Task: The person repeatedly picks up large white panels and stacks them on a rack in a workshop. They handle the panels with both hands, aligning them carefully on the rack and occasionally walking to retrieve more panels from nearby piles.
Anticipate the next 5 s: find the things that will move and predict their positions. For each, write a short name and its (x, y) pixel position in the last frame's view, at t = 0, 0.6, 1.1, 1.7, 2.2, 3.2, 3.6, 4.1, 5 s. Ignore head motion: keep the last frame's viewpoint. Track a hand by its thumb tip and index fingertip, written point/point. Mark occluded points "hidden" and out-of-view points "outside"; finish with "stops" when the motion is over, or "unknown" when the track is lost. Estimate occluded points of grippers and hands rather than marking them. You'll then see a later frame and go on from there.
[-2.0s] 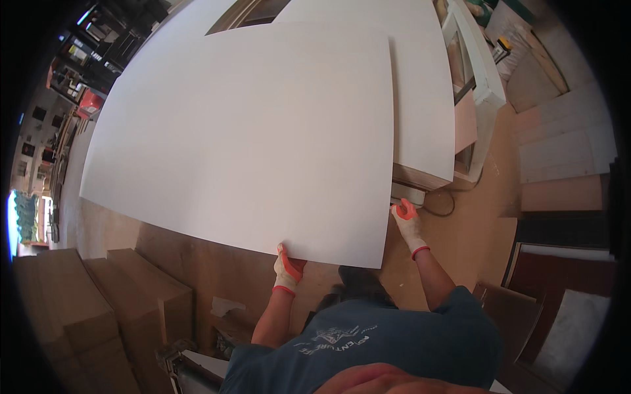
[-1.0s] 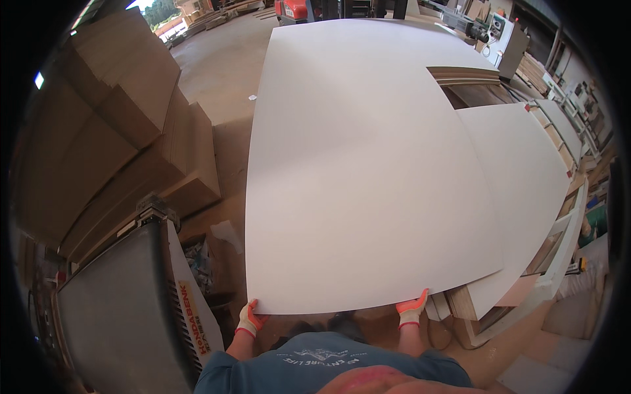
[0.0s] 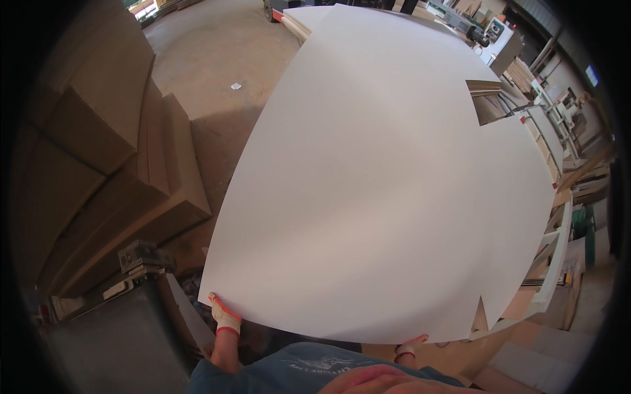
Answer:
large white panel: (360, 172) (375, 119) (373, 96) (389, 112) (446, 158) (488, 154) (487, 148) (487, 159) (497, 105)
left hand: (209, 292)/(221, 286) (183, 202)/(197, 203) (199, 107)/(207, 113) (255, 81)/(262, 90) (321, 138)/(328, 150) (440, 155)/(436, 141) (452, 156)/(448, 144) (451, 154)/(446, 143) (375, 78)/(375, 70)
right hand: (425, 333)/(416, 327) (381, 311)/(373, 304) (323, 284)/(320, 276) (310, 261)/(314, 248) (360, 227)/(360, 220) (427, 246)/(425, 251) (452, 242)/(443, 249) (450, 236)/(444, 236) (395, 201)/(390, 207)

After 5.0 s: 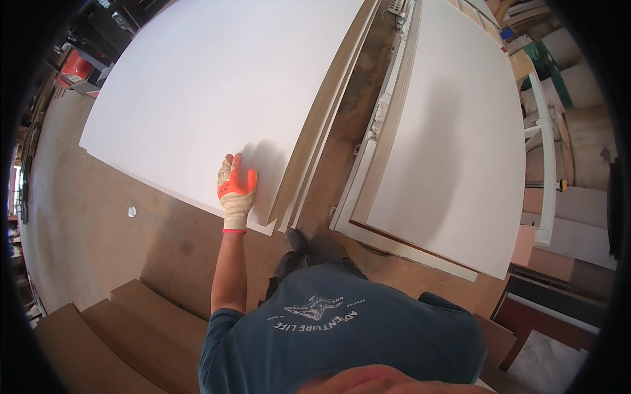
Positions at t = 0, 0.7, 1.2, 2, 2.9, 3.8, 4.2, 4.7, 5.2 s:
large white panel: (458, 138) (458, 138) (458, 138) (458, 138) (458, 138) (458, 138) (471, 47) (463, 46) (461, 30)
left hand: (251, 173)/(239, 158) (262, 186)/(248, 167) (251, 185)/(238, 167) (264, 30)/(254, 34) outside (403, 3)/(405, 7) (408, 15)/(406, 17) (405, 14)/(402, 16) (409, 16)/(408, 17)
right hand: (375, 270)/(373, 278) (389, 144)/(391, 154) (391, 128)/(391, 139) (409, 46)/(414, 54) (429, 15)/(433, 20) (451, 21)/(455, 25) (451, 25)/(456, 29) stops

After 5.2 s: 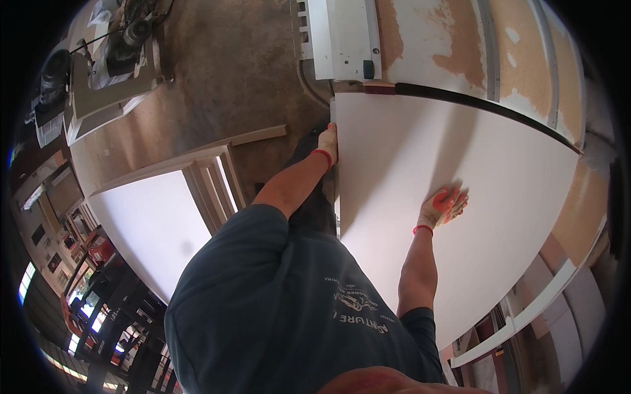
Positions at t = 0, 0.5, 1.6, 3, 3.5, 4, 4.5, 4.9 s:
large white panel: (444, 236) (460, 280) stops
large white panel: (148, 231) (148, 231) (148, 231) (148, 231) (148, 231) (260, 350) stops
left hand: (339, 143)/(339, 132) (320, 138)/(309, 141) (362, 286)/(375, 286) (293, 349)/(291, 351) (305, 355)/(305, 356) (304, 352)/(302, 353) (305, 351)/(310, 350) (304, 351)/(308, 352)
right hand: (444, 188)/(459, 186) (441, 210)/(445, 202) (263, 314)/(258, 316) (283, 338)/(274, 338) (293, 348)/(285, 347) (289, 342)/(282, 341) (288, 340)/(282, 340) (294, 347)/(290, 347)

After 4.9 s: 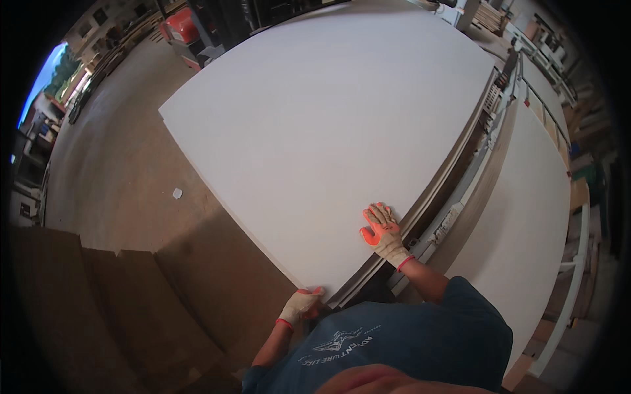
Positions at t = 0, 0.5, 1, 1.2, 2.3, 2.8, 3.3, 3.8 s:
large white panel: (340, 128) (398, 137) (345, 170) (319, 168) (456, 331) (414, 297) (458, 353) (458, 365)
left hand: (323, 289)/(319, 306) (341, 296)/(338, 308) (283, 306)/(286, 314) (263, 302)/(271, 310) (261, 325)/(270, 323) (219, 298)/(228, 294) (301, 376)/(296, 367) outside
right hand: (364, 232)/(368, 214) (361, 281)/(352, 280) (389, 283)/(382, 284) (408, 298)/(402, 296) (434, 378)/(428, 379) (383, 390)/(376, 391) outside outside

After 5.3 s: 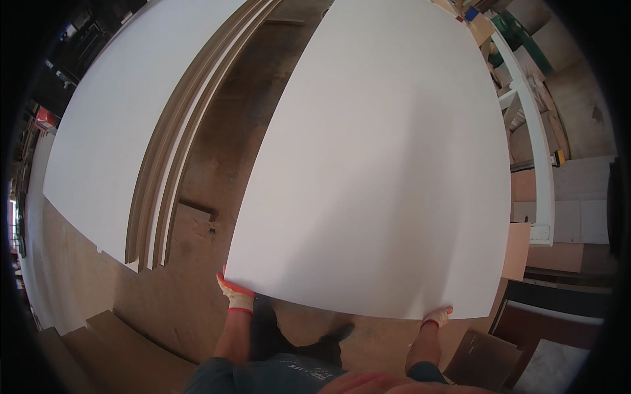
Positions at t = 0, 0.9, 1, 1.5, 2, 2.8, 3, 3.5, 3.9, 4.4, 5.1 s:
large white panel: (380, 153) (375, 170) (369, 165) (387, 30) stops
left hand: (217, 272)/(228, 257) (224, 245)/(235, 240) (227, 254)/(237, 254) (185, 348)/(191, 355) (132, 330)/(138, 330) (94, 312)/(96, 312) (62, 265)/(64, 266) (45, 153)/(48, 154) unknown
right hand: (438, 318)/(441, 316) (449, 286)/(450, 290) (448, 282)/(447, 286) (156, 303)/(148, 290) (124, 205)/(132, 190) (59, 156)/(61, 145) (60, 158)/(60, 150) (68, 141)/(71, 138) (49, 131)/(50, 127) (65, 93)/(67, 89) (83, 87)/(87, 85)

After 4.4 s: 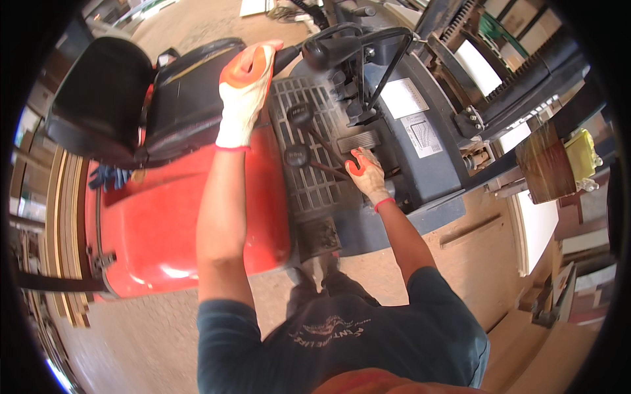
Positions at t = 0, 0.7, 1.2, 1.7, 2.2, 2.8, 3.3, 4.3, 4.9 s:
large white panel: (532, 212) (532, 212) (532, 212) (532, 212) (532, 212) (532, 212) (532, 212) (573, 186) (573, 180)
black forklift control lever: (284, 59) (281, 59) (258, 56) (436, 121) hidden hidden hidden hidden hidden
left hand: (267, 50)/(276, 46) (250, 55)/(266, 47) (239, 50)/(243, 38) (409, 193)/(411, 168) (477, 246)/(472, 247) (546, 253)/(548, 243) (541, 231)/(533, 237) (569, 217)/(568, 220) (567, 203)/(566, 204)
right hand: (350, 165)/(357, 153) (354, 151)/(363, 147) (345, 240)/(346, 242) (389, 386)/(381, 388) (473, 317)/(468, 316) (468, 351)/(464, 354) (557, 245)/(555, 244) (567, 196)/(564, 199) (568, 199)/(565, 202)

